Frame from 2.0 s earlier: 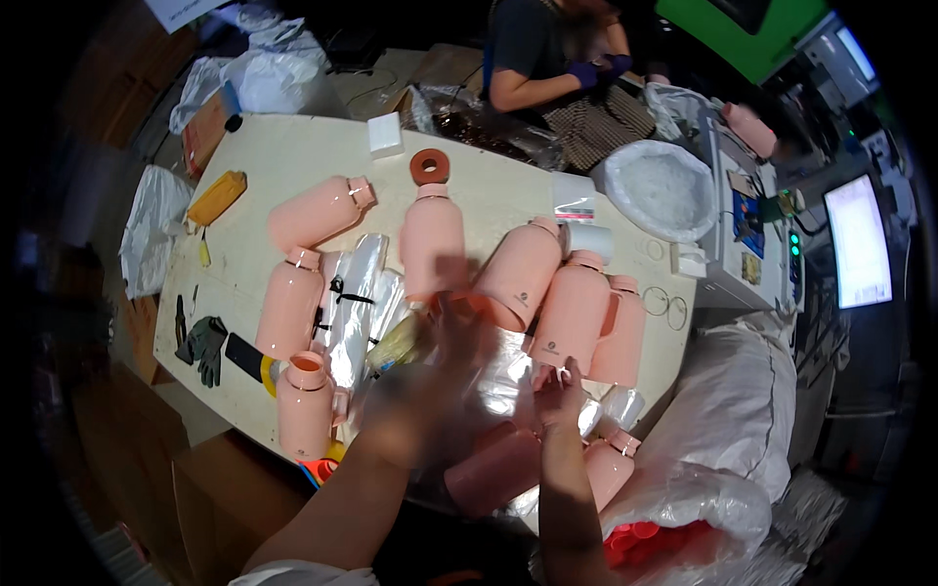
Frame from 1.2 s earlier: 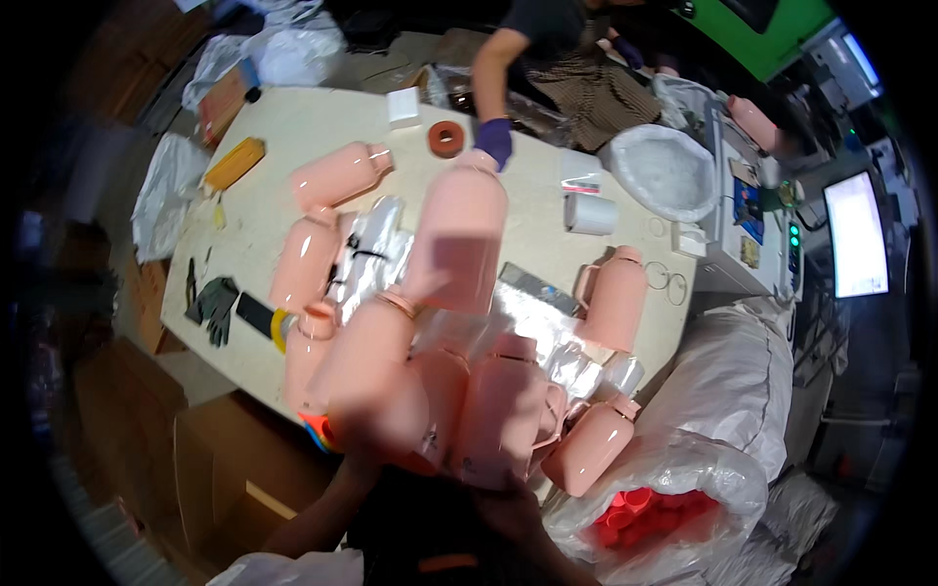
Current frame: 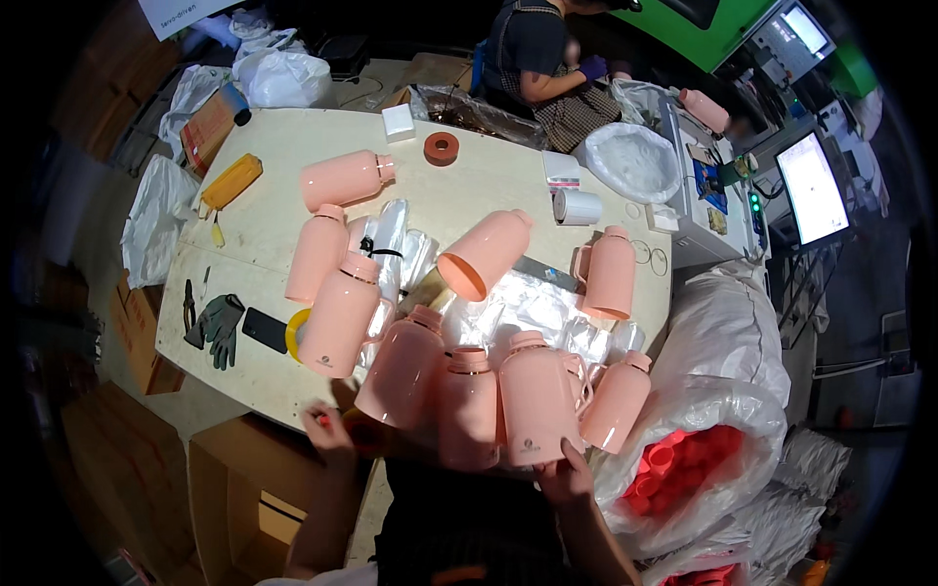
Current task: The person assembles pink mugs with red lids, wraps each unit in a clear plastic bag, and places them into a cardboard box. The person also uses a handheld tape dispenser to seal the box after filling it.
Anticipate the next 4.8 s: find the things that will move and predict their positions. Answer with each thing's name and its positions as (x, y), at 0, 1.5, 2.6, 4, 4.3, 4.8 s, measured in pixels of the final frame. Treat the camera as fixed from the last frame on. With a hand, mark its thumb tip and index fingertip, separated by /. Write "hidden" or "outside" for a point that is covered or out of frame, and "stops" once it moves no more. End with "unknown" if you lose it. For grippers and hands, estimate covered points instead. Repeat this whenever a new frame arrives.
pink mug: (536, 400) (591, 554) (555, 549) (506, 504) (491, 516) (512, 546)
red cup-shaped cap: hidden hidden hidden (578, 515) (549, 552) hidden
open cardboard box: (267, 495) (312, 571) (292, 482) (367, 564) stops
left hand: (340, 416)/(339, 412) (323, 568)/(294, 568) (334, 500)/(319, 489) (461, 506)/(469, 500) (457, 516)/(467, 501) (514, 538)/(524, 530)
right hand: (569, 443)/(554, 427) (629, 579)/(627, 572) (571, 547)/(584, 540) (596, 518)/(588, 502) (558, 550)/(562, 531) (673, 559)/(685, 557)

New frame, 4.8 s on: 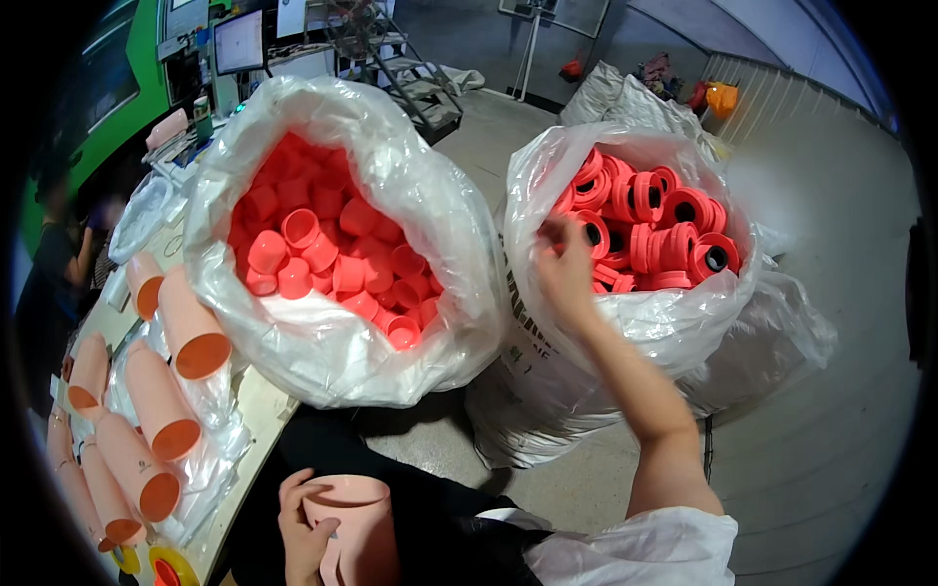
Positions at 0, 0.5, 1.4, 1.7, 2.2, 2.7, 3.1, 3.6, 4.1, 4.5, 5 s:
pink mug: (352, 533) (337, 515) (356, 541) (335, 553) (348, 544) (360, 546) outside outside (337, 541) (325, 542) (325, 542)
red cup-shaped cap: hidden hidden hidden hidden hidden hidden outside outside (340, 584) (311, 573) hidden
red ring lid with black center: hidden hidden (281, 503) (295, 524) (304, 514) (327, 515) outside (297, 574) (313, 502) (298, 487) (298, 487)
clear plastic bag: hidden hidden hidden hidden hidden hidden hidden hidden hidden (217, 477) (234, 444)
left hand: (334, 523)/(318, 503) (310, 553)/(301, 537) (330, 566)/(326, 556) (337, 569)/(332, 559) (365, 585)/(350, 577) outside outside outside (258, 534)/(258, 532) (198, 465)/(204, 467) (240, 467)/(255, 468)
right hand: (542, 257)/(544, 234) (591, 243)/(601, 228) (355, 507)/(320, 459) (375, 529)/(331, 501) (327, 332)/(302, 348) (321, 430)/(317, 436) (370, 529)/(350, 524) (410, 394)/(395, 368) (345, 489)/(318, 473) (297, 466)/(298, 474) (276, 444)/(271, 437)

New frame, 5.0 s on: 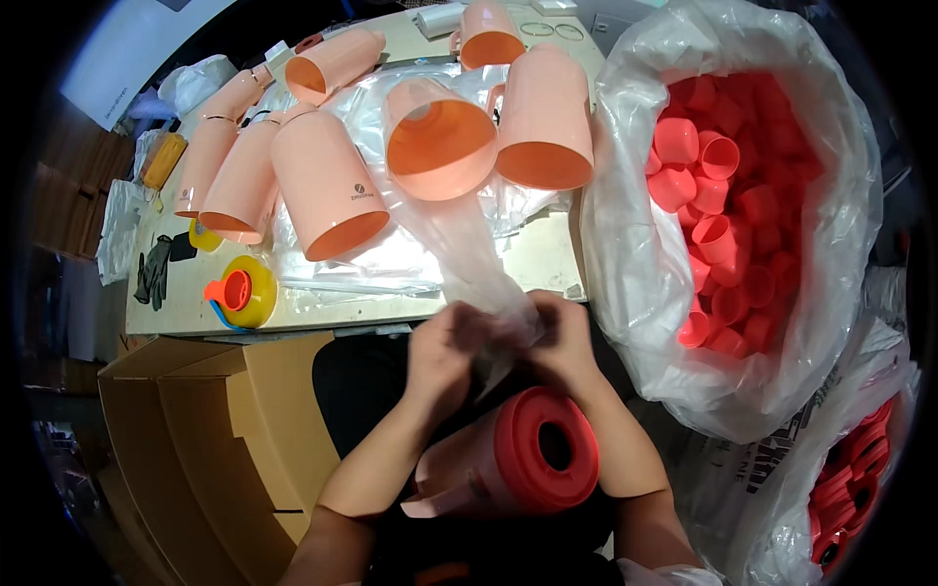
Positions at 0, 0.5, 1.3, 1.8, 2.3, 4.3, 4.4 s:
pink mug: (469, 469) (469, 469) (436, 484) (250, 481) hidden hidden hidden
pink mug: (327, 183) (327, 183) (327, 183) (327, 183) (317, 182) (513, 498) (517, 490)
red cup-shaped cap: hidden hidden hidden (303, 556) (363, 576) hidden hidden
red ring lid with black center: (548, 448) (548, 448) (465, 468) (196, 435) hidden hidden hidden
clear plastic bag: (476, 278) (507, 343) (488, 404) (252, 480) hidden hidden hidden
left hand: (463, 312)/(476, 324) (459, 331)/(458, 339) (439, 514)/(402, 467) (247, 521)/(225, 502) (364, 556)/(341, 541) (491, 481)/(492, 431) (482, 481)/(482, 422)
right hand: (524, 323)/(528, 312) (584, 336)/(605, 315) (506, 469)/(546, 426) (375, 563)/(329, 530) (362, 221)/(365, 215) (822, 402)/(830, 396) (800, 401)/(818, 388)

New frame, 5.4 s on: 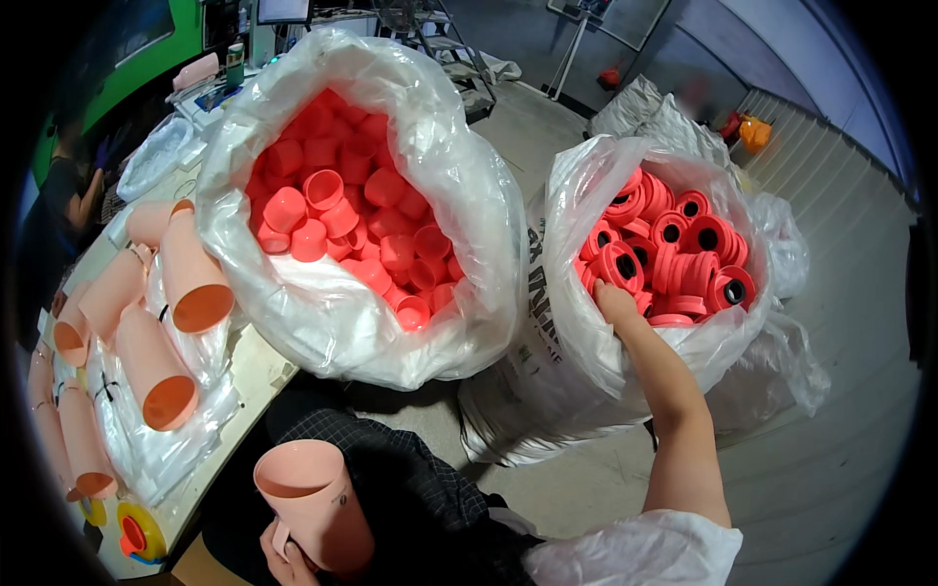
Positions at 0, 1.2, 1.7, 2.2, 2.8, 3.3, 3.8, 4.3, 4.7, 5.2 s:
pink mug: (315, 507) (316, 544) (311, 531) (298, 520) (314, 514) (312, 524) (312, 524) (312, 524) (251, 560) outside
red cup-shaped cap: hidden hidden hidden hidden (295, 560) (301, 565) (307, 570) (314, 576) outside outside
red ring lid with black center: hidden (274, 515) (257, 503) (265, 470) (278, 451) (271, 459) (271, 459) (271, 459) (168, 545) hidden
clear plastic bag: hidden hidden hidden hidden hidden (195, 427) (220, 420) (283, 441) (250, 553) outside
left hand: (289, 543)/(278, 525) (328, 551)/(305, 528) (316, 557)/(286, 535) (307, 565)/(284, 547) (146, 408)/(142, 404) (195, 424)/(195, 426) (201, 433)/(216, 431) (274, 501)/(264, 496) outside outside
right hand: (600, 298)/(599, 292) (345, 513)/(308, 476) (322, 504)/(290, 472) (306, 450)/(291, 435) (298, 447)/(289, 445) (251, 430)/(268, 441) (246, 424)/(243, 412) (364, 414)/(363, 419) outside/(327, 570) (338, 562)/(325, 563)

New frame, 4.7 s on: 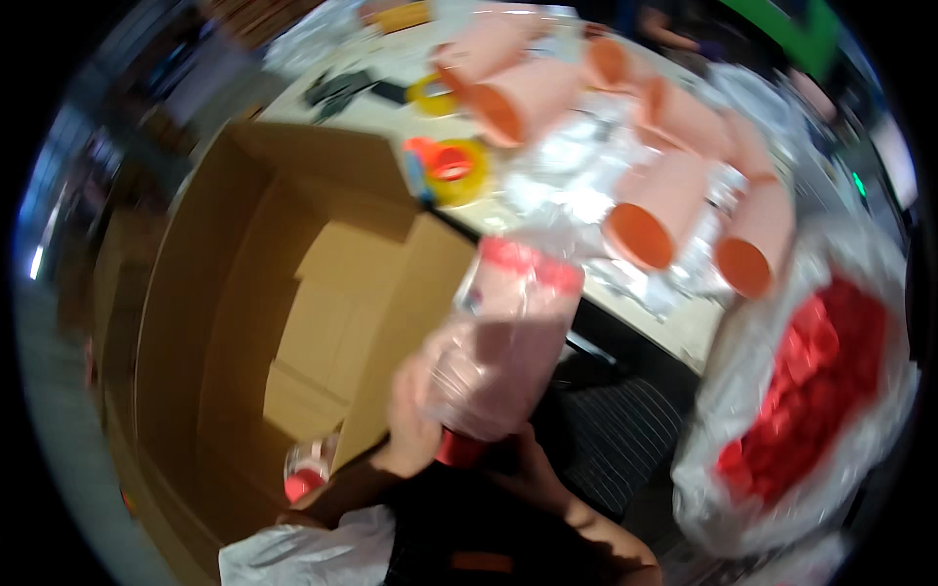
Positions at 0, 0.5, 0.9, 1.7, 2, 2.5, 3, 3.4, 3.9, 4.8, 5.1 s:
pink mug: (501, 349) (284, 436) hidden hidden hidden hidden hidden hidden hidden (293, 435) (293, 435)
pink mug: (525, 100) (525, 100) (525, 100) (571, 237) (571, 314) (571, 342) (580, 418) (578, 426) (551, 399) (576, 457) (570, 458)
red cup-shaped cap: (460, 445) (252, 458) hidden hidden hidden hidden hidden hidden hidden (263, 466) (263, 466)
red cup-shaped cap: hidden hidden hidden (778, 345) (696, 362) (644, 433) (571, 444) (519, 448) (466, 449) hidden hidden
clear plastic bag: (501, 340) (280, 434) hidden hidden hidden hidden hidden hidden hidden (293, 435) (293, 435)
left hand: (420, 392)/(416, 359) (296, 431)/(296, 427) (387, 293)/(388, 256) (471, 197)/(494, 191) (475, 271)/(500, 274) (486, 264)/(509, 267) (587, 364)/(606, 329) (529, 461)/(561, 409) (496, 379)/(505, 378) (542, 450)/(557, 428) (536, 448)/(557, 415)
right hand: (481, 470)/(496, 427) (513, 442)/(509, 427) (702, 384)/(710, 374) (789, 367)/(777, 336) (729, 375)/(724, 319) (636, 449)/(678, 412) unknown

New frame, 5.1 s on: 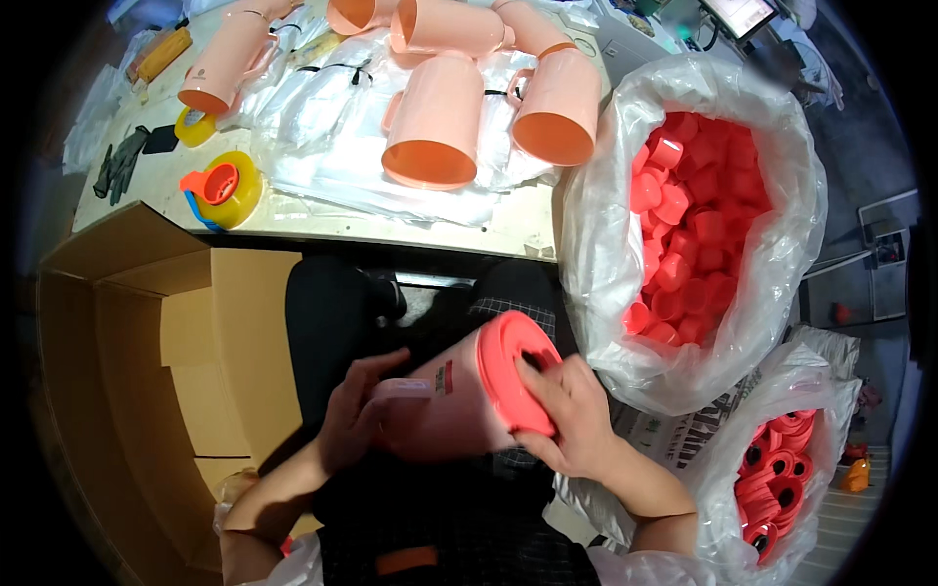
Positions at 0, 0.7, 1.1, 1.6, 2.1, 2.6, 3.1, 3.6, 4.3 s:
pink mug: (447, 400) (467, 383) (451, 383) (451, 383) (451, 383) (451, 383) (395, 360) (191, 486) hidden
pink mug: (226, 62) (226, 62) (226, 62) (226, 62) (226, 62) (226, 62) (226, 62) (226, 62) (191, 77)
pink mug: (435, 120) (447, 83) (463, 71) stops
red cup-shaped cap: hidden (388, 414) hidden hidden hidden (385, 430) (228, 492) (168, 508) hidden
red ring lid with black center: (520, 374) (551, 357) (542, 352) (542, 352) (542, 352) (542, 352) (423, 281) hidden hidden
clear plastic bag: hidden hidden (407, 189) (417, 173) (471, 208) (508, 268) (407, 327) (192, 488) hidden
left hand: (406, 407)/(411, 363) (423, 107)/(432, 112) (411, 194)/(407, 192) (427, 173)/(420, 159) (460, 201)/(473, 220) (451, 281)/(451, 274) (348, 424)/(329, 392) (206, 483)/(202, 473) (181, 132)/(174, 143)
right hand: (511, 437)/(518, 370) (535, 342)/(515, 304) (526, 305)/(503, 298) (481, 251)/(480, 252) (493, 245)/(501, 244) (593, 291)/(588, 290) (414, 454)/(394, 412) (385, 429)/(366, 391) (597, 253)/(611, 227)

